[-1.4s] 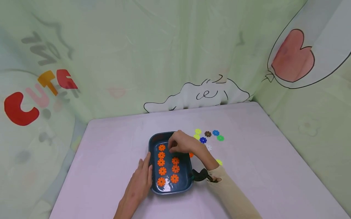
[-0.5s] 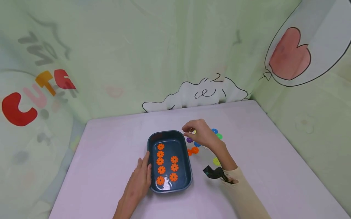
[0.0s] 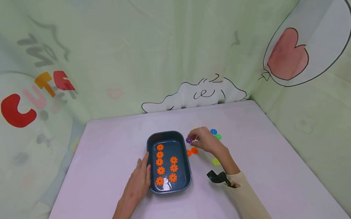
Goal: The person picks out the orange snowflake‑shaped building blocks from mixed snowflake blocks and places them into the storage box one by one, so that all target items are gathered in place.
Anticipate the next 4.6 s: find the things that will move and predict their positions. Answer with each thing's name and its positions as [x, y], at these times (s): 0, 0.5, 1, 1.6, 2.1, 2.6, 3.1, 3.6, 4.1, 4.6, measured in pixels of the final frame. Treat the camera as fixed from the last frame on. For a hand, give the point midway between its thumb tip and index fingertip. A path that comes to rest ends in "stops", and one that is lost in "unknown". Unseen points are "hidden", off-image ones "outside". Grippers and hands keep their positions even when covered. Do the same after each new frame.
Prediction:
orange snowflake block: [194, 150] [194, 150] [194, 150] [194, 150] [195, 151] [197, 149] [197, 141] [195, 133] [190, 129] [179, 130]
right hand: [198, 142] [199, 149] [200, 151] [201, 151] [202, 153] [204, 151] [204, 142] [204, 134] [198, 129] [187, 130]

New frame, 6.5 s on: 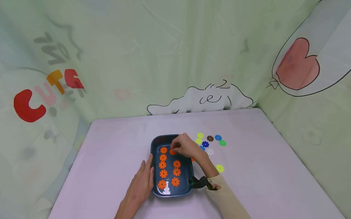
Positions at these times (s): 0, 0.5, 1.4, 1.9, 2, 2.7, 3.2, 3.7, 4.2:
right hand: [180, 150] [180, 153] [182, 153] [182, 153] [182, 153] [191, 140] [203, 138] [212, 142] [211, 150]

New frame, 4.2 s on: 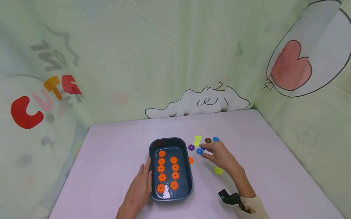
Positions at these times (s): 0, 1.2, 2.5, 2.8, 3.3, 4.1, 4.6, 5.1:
orange snowflake block: [191, 161] [191, 159] [193, 165] [196, 166] [197, 165] [198, 148] [197, 142] [190, 141]
right hand: [208, 152] [196, 158] [198, 160] [200, 162] [204, 163] [206, 148] [204, 142] [197, 140]

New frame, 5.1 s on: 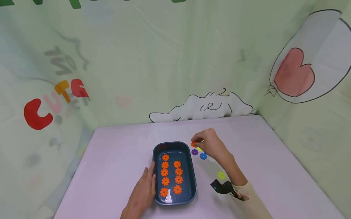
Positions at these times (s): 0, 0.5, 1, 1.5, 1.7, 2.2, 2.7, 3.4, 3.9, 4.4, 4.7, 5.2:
orange snowflake block: [194, 144] [188, 144] [181, 144] [178, 144] [177, 144] [175, 146] [174, 148] [174, 151] [175, 153] stops
right hand: [200, 143] [195, 143] [188, 142] [185, 142] [183, 142] [181, 144] [181, 146] [180, 148] [181, 151] stops

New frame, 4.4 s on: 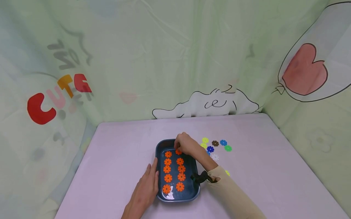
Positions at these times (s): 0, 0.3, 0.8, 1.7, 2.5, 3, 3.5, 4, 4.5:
right hand: [184, 149] [185, 149] [185, 149] [183, 150] [197, 148] [216, 154] [225, 155] stops

